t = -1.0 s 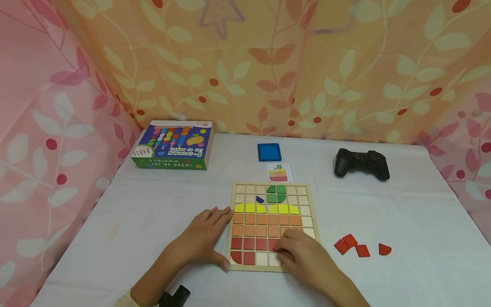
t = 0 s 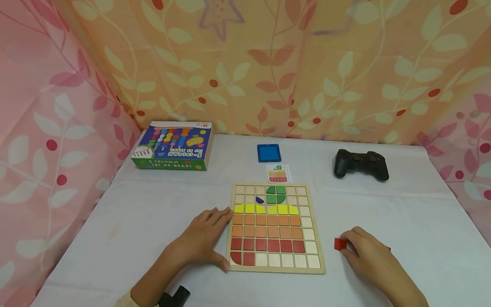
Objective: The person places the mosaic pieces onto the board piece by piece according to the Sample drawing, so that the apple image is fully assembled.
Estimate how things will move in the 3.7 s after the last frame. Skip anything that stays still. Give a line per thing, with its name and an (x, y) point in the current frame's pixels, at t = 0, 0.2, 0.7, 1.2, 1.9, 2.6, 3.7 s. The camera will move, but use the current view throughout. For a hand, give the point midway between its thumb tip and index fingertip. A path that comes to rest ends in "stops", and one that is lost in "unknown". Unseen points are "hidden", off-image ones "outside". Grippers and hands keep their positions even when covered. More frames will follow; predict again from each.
red square tile: (340, 244) (339, 244) (330, 244) (309, 247) (270, 255) (261, 259) (261, 259)
right hand: (342, 251) (341, 250) (332, 247) (312, 247) (270, 256) (261, 259) (373, 249)

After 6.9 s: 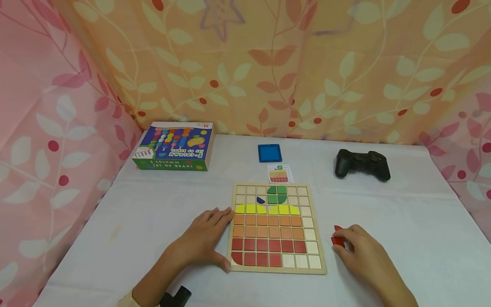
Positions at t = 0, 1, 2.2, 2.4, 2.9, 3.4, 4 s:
red square tile: (338, 241) (323, 242) (288, 260) stops
red quarter-circle tile: (338, 229) (338, 229) (338, 229) (338, 229) (346, 242) (336, 242) (304, 256)
right hand: (333, 244) (322, 243) (286, 260) (310, 241) (345, 248) (330, 245) (303, 258)

